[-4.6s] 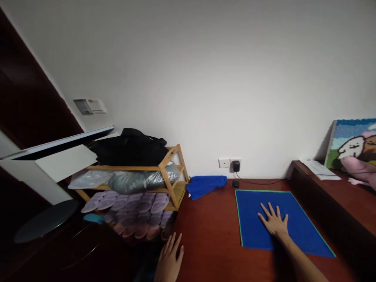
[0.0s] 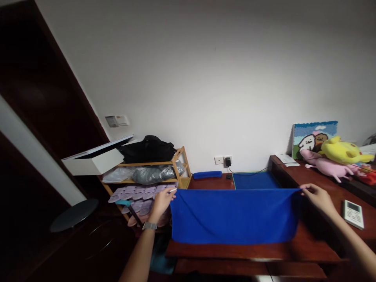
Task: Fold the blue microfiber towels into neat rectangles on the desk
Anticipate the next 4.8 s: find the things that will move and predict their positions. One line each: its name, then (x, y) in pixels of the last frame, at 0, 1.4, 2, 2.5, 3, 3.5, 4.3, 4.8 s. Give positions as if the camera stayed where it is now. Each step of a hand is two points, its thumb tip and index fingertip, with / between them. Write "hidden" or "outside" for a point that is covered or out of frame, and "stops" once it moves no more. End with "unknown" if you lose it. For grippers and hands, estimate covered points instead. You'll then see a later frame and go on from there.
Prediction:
plain blue microfiber towel: (235, 216) (234, 233) (231, 228) stops
right hand: (303, 188)/(302, 189) (296, 240)/(293, 239) (266, 211)/(267, 204) (269, 212)/(270, 204) (270, 216)/(270, 209) (214, 211)/(215, 202) (273, 212)/(275, 205) (269, 209)/(272, 202)

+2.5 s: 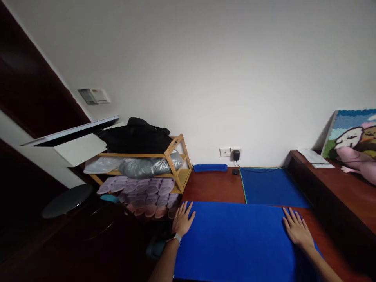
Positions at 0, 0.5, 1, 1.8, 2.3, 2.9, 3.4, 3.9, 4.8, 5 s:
right hand: (284, 220)/(284, 209) (285, 224)/(284, 214) (217, 216)/(219, 203) (289, 220)/(290, 210) (285, 216)/(287, 207) (216, 215)/(219, 204) (290, 220)/(293, 210) unknown

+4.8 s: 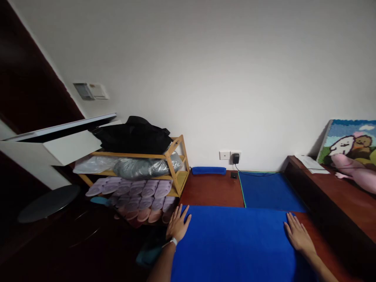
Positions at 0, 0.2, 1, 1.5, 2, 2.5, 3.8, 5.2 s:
left hand: (189, 215)/(188, 205) (189, 215)/(188, 205) (190, 215)/(188, 205) (188, 214)/(186, 204) (188, 248)/(189, 232) (188, 246)/(188, 230) (187, 244)/(188, 229) unknown
right hand: (285, 225)/(287, 215) (285, 225)/(286, 215) (245, 222)/(247, 210) (281, 223)/(282, 213) (204, 248)/(207, 230) (284, 262)/(284, 246) (276, 222)/(276, 211) (296, 217)/(289, 211)

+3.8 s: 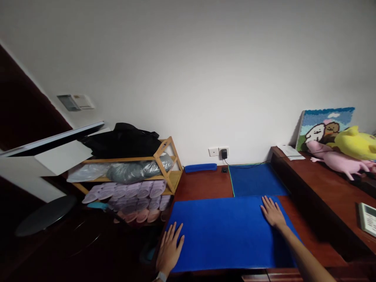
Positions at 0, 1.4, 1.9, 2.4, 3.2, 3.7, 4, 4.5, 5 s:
plain blue microfiber towel: (226, 232) (228, 230) (229, 230) (210, 235) (189, 241) (188, 240) (180, 252) (193, 271) outside
right hand: (261, 208)/(262, 198) (278, 201)/(273, 197) (278, 201)/(276, 200) (240, 192)/(237, 190) (169, 213)/(171, 209) (173, 209)/(172, 209) (183, 196)/(185, 196) (238, 198)/(233, 192) (275, 212)/(268, 205)

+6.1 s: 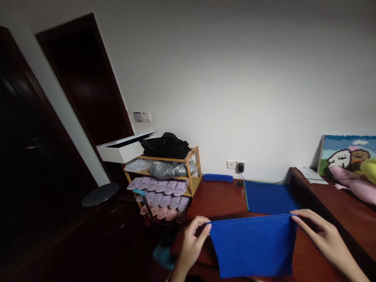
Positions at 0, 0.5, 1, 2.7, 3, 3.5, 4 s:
plain blue microfiber towel: (254, 247) (253, 234) (228, 237) (228, 234) (228, 227) stops
left hand: (209, 224)/(209, 225) (219, 226)/(217, 230) (198, 246)/(193, 252) (201, 238)/(199, 240) (242, 220)/(244, 216) (228, 215)/(228, 207) (216, 211)/(215, 204)
right hand: (295, 221)/(292, 216) (279, 193)/(277, 190) (222, 221)/(217, 218) (248, 221)/(250, 212) stops

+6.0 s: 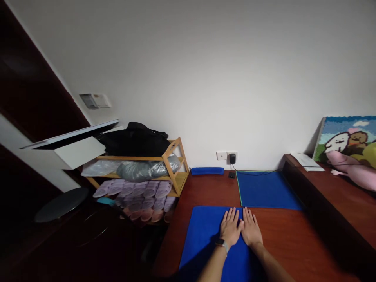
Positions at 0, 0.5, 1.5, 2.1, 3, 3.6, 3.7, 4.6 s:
left hand: (241, 221)/(239, 209) (205, 216)/(202, 206) (214, 219)/(211, 208) (205, 220)/(201, 209) (236, 234)/(234, 219) (205, 235)/(201, 220) (205, 235)/(201, 220) (224, 238)/(222, 223)
right hand: (242, 221)/(243, 210) (241, 219)/(244, 209) (241, 218)/(244, 209) (241, 220)/(244, 210) (242, 227)/(244, 215) (243, 226)/(245, 215) (243, 229)/(246, 217) (244, 240)/(247, 227)

